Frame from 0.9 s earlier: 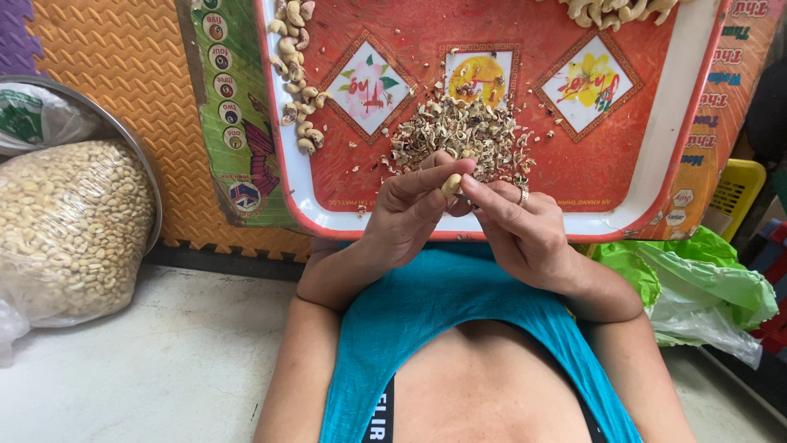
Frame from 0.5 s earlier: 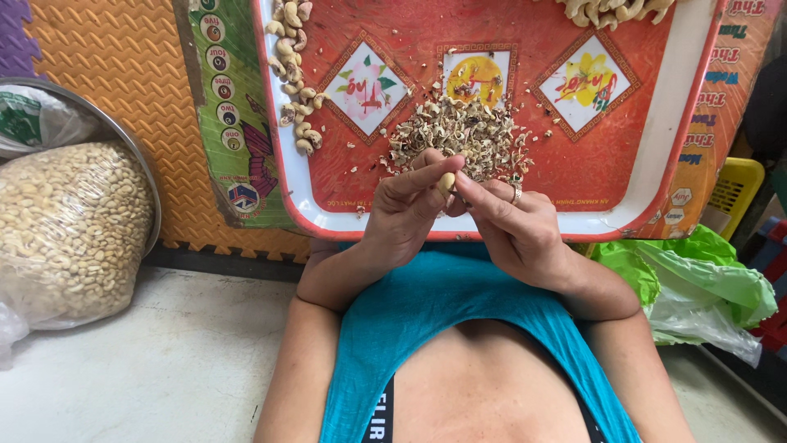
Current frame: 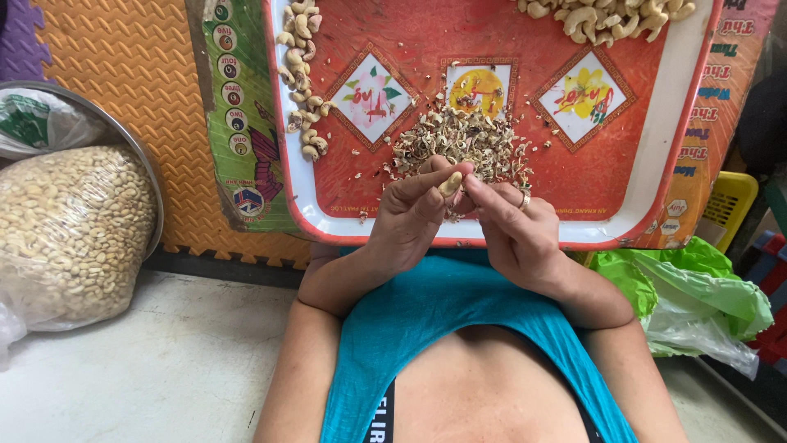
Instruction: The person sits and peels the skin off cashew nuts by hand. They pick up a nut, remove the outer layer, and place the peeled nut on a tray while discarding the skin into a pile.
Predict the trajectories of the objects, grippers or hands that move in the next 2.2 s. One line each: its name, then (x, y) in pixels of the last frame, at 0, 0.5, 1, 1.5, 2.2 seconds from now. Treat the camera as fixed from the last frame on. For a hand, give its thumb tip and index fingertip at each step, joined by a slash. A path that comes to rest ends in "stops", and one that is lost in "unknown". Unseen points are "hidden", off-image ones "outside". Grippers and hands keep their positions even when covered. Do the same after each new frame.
pale cashew nut: (450, 185) (451, 190) (453, 189) (464, 198) hidden
small metal peeling knife: hidden hidden (542, 200) (547, 208) (641, 125)
left hand: (442, 192)/(461, 159) (444, 198)/(463, 159) (444, 195)/(464, 164) (466, 212)/(477, 178) (457, 192)/(463, 184)
right hand: (483, 204)/(461, 175) (476, 215)/(460, 183) (493, 205)/(467, 190) (508, 194)/(510, 177) (599, 120)/(598, 123)

